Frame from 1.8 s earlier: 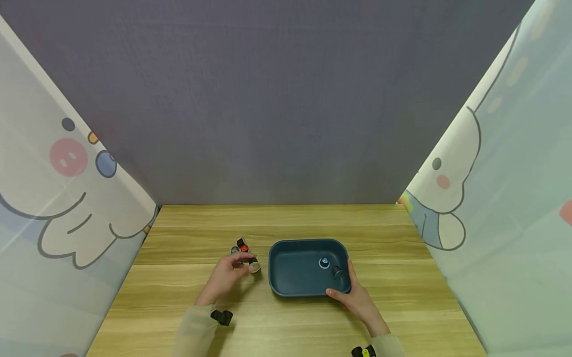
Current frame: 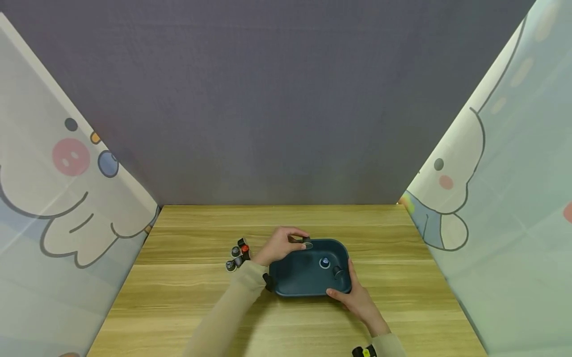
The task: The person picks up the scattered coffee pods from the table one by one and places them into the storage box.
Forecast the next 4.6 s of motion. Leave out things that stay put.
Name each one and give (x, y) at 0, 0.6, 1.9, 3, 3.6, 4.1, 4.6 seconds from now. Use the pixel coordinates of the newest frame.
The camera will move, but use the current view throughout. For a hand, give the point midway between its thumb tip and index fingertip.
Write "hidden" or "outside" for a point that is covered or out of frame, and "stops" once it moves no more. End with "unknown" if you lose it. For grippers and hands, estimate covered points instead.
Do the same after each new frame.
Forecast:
black coffee pod: (308, 243) (319, 252) (318, 262) hidden (318, 263) stops
left hand: (308, 246) (320, 254) (321, 270) (325, 261) (319, 254) (297, 249) (268, 253)

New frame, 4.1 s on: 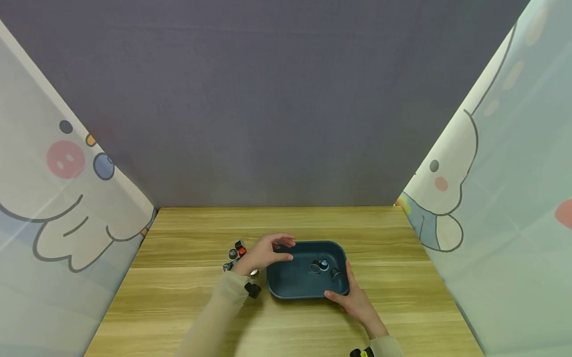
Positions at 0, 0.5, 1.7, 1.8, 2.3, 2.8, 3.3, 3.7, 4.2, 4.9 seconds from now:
left hand: (294, 251) (265, 255) (250, 274) (250, 274) (252, 277) (253, 281) (252, 280) (251, 280) (251, 277) (254, 269)

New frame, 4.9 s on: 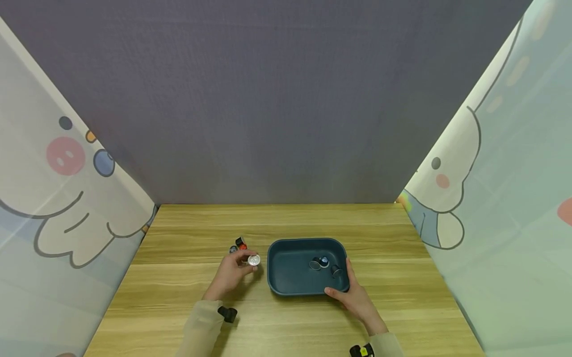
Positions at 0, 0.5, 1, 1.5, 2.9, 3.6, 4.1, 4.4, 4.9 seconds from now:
black coffee pod with silver foil lid: (254, 260) (256, 257) (263, 248) (277, 241) (317, 255) (323, 260) (323, 266) stops
left hand: (254, 266) (256, 262) (263, 253) (278, 245) (321, 261) (327, 268) (328, 276) stops

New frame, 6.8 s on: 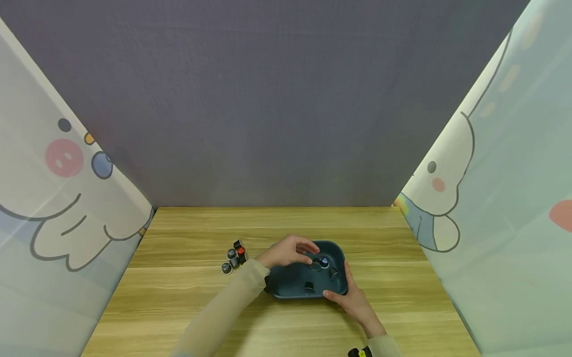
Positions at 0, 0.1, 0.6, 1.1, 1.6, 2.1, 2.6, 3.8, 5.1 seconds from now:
black coffee pod with silver rim: (226, 268) (226, 268) (226, 268) (226, 268) (226, 268) (226, 268) (227, 268) (225, 266) (226, 254)
left hand: (316, 261) (313, 260) (294, 257) (258, 259) (225, 263) (223, 268) (223, 270) (220, 271) (222, 257)

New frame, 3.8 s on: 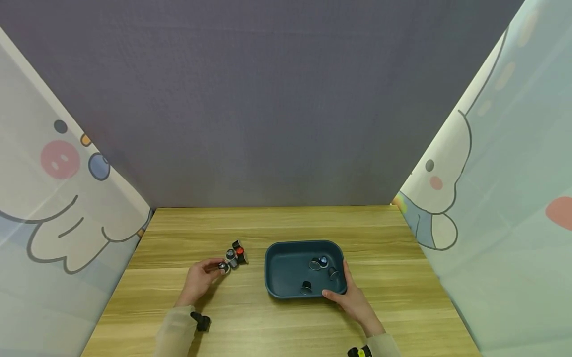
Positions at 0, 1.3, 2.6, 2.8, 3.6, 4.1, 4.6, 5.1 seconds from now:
black coffee pod with silver rim: (223, 267) (224, 255) (257, 244) (266, 244) (295, 240) (308, 244) (318, 253) (322, 261)
left hand: (219, 272) (220, 258) (256, 247) (265, 246) (296, 243) (310, 248) (320, 257) (324, 266)

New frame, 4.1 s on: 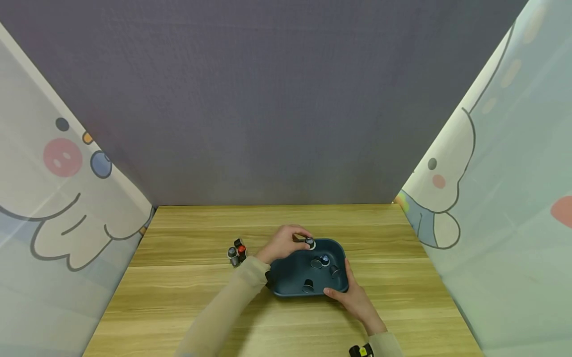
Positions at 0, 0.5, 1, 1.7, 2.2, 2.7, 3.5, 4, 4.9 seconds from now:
black coffee pod with silver rim: (310, 243) (320, 252) (324, 260) (325, 267) (325, 270) stops
left hand: (312, 247) (322, 255) (326, 265) (328, 273) (329, 276) (328, 274) (324, 262) (315, 250) (271, 232)

